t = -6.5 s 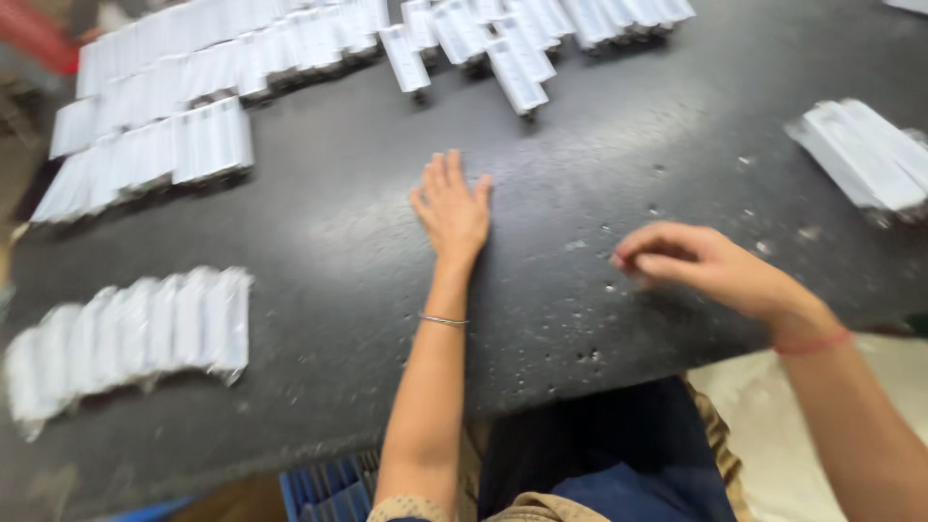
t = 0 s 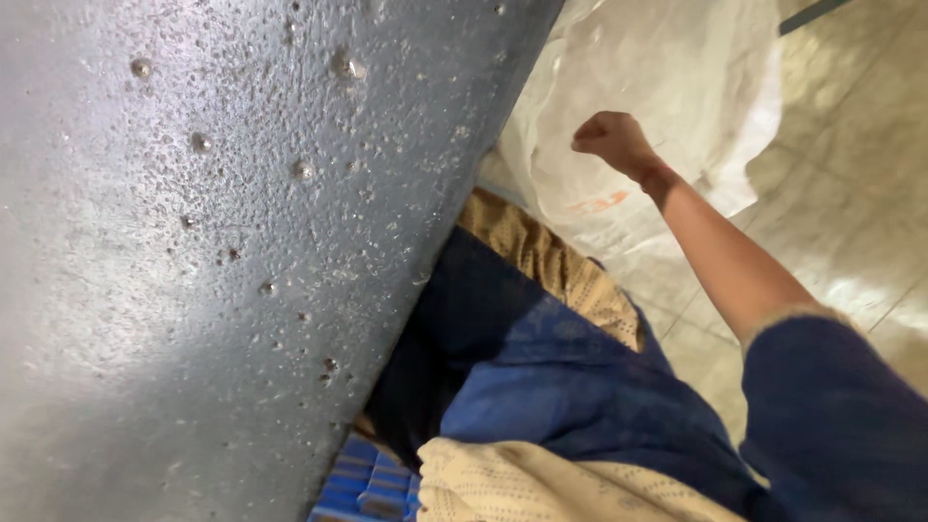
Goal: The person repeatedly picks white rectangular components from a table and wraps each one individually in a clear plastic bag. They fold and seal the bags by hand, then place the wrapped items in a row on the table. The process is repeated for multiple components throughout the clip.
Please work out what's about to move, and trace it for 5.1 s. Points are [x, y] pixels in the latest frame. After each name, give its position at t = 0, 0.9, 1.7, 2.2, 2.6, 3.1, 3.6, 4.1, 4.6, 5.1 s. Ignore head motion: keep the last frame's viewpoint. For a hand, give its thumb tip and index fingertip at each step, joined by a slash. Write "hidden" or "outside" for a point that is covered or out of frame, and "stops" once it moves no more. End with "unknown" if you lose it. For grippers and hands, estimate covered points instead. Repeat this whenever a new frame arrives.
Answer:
white rectangular component: hidden outside outside outside outside outside outside outside [6, 115] [25, 220]
clear plastic bag: hidden [74, 180] [64, 236] [65, 269] [30, 245] [24, 260] [26, 288] outside outside outside
left hand: [83, 372]/[21, 350] [4, 311]/outside outside outside outside outside outside [32, 264]/outside outside outside
right hand: [572, 148]/[576, 135] [43, 78]/[27, 61] [94, 172]/[92, 160] [80, 260]/[5, 235] [42, 261]/outside [89, 259]/outside [134, 273]/outside outside [5, 78]/[47, 74] [71, 184]/[75, 188]

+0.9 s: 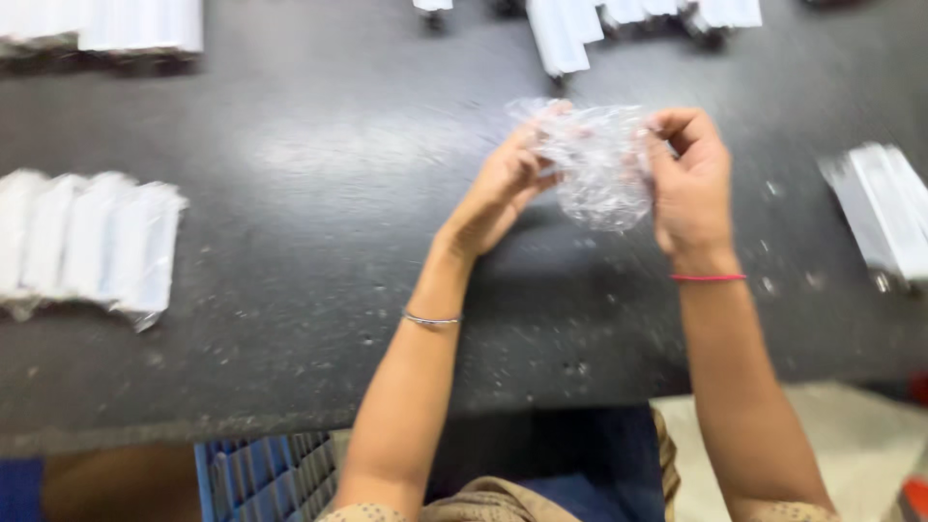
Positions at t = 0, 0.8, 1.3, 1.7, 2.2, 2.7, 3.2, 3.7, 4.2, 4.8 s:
white rectangular component: [558, 39] [558, 39] [558, 39] [558, 39] [558, 39] [558, 39] [558, 39] [568, 105] [504, 126] [479, 119]
clear plastic bag: [594, 164] [506, 150] [499, 162] [510, 141] [492, 138] [471, 143] [426, 111] [417, 115] [463, 135] [469, 121]
left hand: [522, 160]/[559, 114] [464, 99]/[462, 117] [470, 105]/[466, 117] [447, 105]/[441, 115] [417, 106]/[424, 108] [353, 86]/[354, 105] [483, 139]/[477, 90] [479, 110]/[468, 88] [534, 128]/[529, 110] [538, 131]/[532, 89]
right hand: [646, 138]/[655, 131] [559, 156]/[560, 151] [519, 172]/[514, 128] [537, 162]/[554, 90] [528, 178]/[548, 93] [514, 201]/[535, 99] [558, 92]/[562, 61] [597, 105]/[604, 120] [546, 146]/[532, 145] [540, 179]/[522, 156]

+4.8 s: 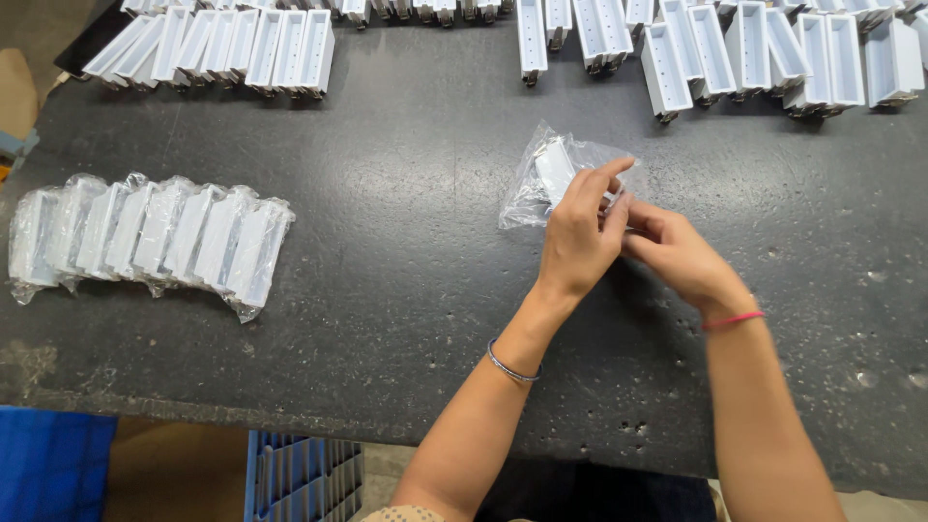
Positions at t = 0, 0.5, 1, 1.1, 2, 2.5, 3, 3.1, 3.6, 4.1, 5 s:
white rectangular component: [568, 180] [578, 242] [564, 291] [559, 298] [589, 262] [598, 301] [630, 251] [646, 219] [608, 245] [613, 244] [600, 264]
clear plastic bag: [558, 180] [581, 225] [564, 295] [561, 299] [567, 252] [573, 290] [603, 237] [626, 204] [596, 232] [607, 235] [598, 256]
left hand: [628, 198]/[628, 160] [624, 226]/[607, 145] [603, 257]/[583, 235] [599, 262]/[587, 241] [494, 150]/[509, 167] [561, 213]/[571, 198] [502, 162]/[501, 153] [508, 163]/[510, 147] [581, 190]/[572, 184] [606, 216]/[595, 180] [606, 220]/[597, 202]
right hand: [619, 242]/[603, 216] [613, 262]/[600, 246] [609, 245]/[598, 238] [600, 245]/[590, 238] [600, 243]/[584, 222] [597, 272]/[573, 254] [646, 221]/[625, 198] [670, 199]/[650, 174] [623, 222]/[608, 198] [627, 224]/[612, 191] [617, 239]/[592, 202]

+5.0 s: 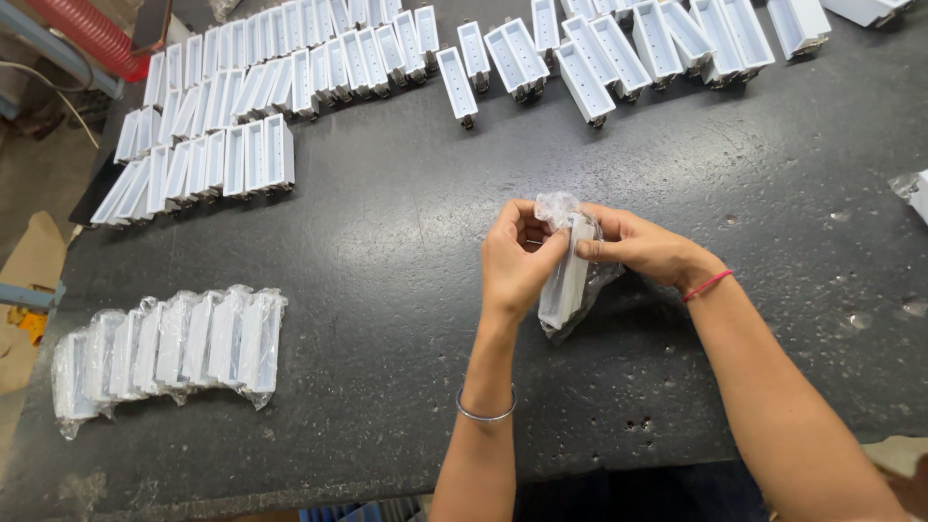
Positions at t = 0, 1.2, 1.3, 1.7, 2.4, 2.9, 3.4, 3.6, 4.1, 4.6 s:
white rectangular component: [567, 273] [558, 234] [568, 233] [559, 235] [560, 233] [572, 229] [571, 228] [569, 232] [571, 229] [524, 223]
clear plastic bag: [567, 264] [566, 226] [575, 223] [567, 227] [563, 229] [576, 224] [579, 224] [575, 227] [574, 225] [525, 221]
left hand: [562, 230]/[551, 215] [569, 222]/[559, 201] [579, 220]/[568, 200] [569, 223]/[561, 202] [570, 225]/[554, 203] [581, 228]/[577, 187] [581, 231]/[586, 209] [579, 231]/[581, 212] [575, 233]/[575, 208] [516, 201]/[498, 185]
right hand: [577, 244]/[551, 215] [593, 197]/[588, 187] [606, 182]/[602, 176] [617, 182]/[601, 181] [584, 215]/[569, 191] [590, 204]/[579, 193] [592, 207]/[586, 206] [599, 215]/[585, 209] [585, 216]/[581, 210] [546, 222]/[544, 204]

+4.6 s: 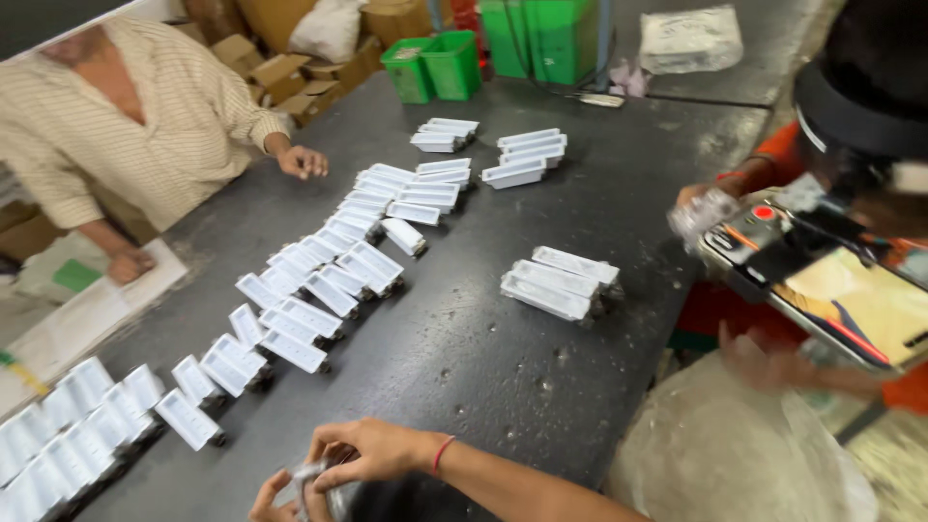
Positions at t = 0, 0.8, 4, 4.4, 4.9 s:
white rectangular component: [315, 493] [302, 520] outside stops
clear plastic bag: [315, 490] [303, 514] outside stops
left hand: [308, 471]/[283, 471] [327, 512]/[280, 502] [292, 473]/[272, 472] [290, 475]/[283, 469] [292, 474]/[289, 468]
right hand: [323, 484]/[317, 466] [340, 445]/[335, 435] [288, 290]/[285, 276] [326, 381]/[316, 345] [345, 378]/[324, 349]

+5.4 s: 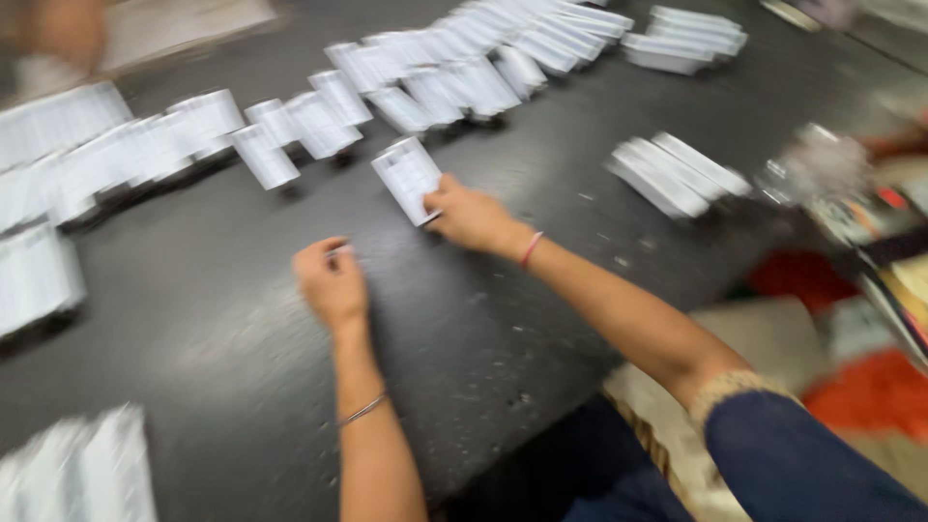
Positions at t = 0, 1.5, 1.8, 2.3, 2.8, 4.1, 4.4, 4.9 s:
pair of white rectangular components: [410, 180] [455, 246] stops
clear plastic bag: hidden hidden hidden hidden [709, 369] [376, 227] [387, 258] [378, 283]
left hand: [342, 253]/[341, 243] [313, 277]/[319, 261] [317, 275]/[321, 262] [323, 276]/[328, 263] [325, 250]/[321, 239] [330, 231]/[327, 227] [317, 241]/[321, 247] [266, 249]/[275, 254]
right hand: [430, 229]/[430, 215] [650, 456]/[651, 438] [670, 485]/[663, 456] [670, 444]/[672, 439] [747, 376]/[742, 364] [397, 209]/[405, 182] [426, 189]/[426, 199] [424, 265]/[381, 200]

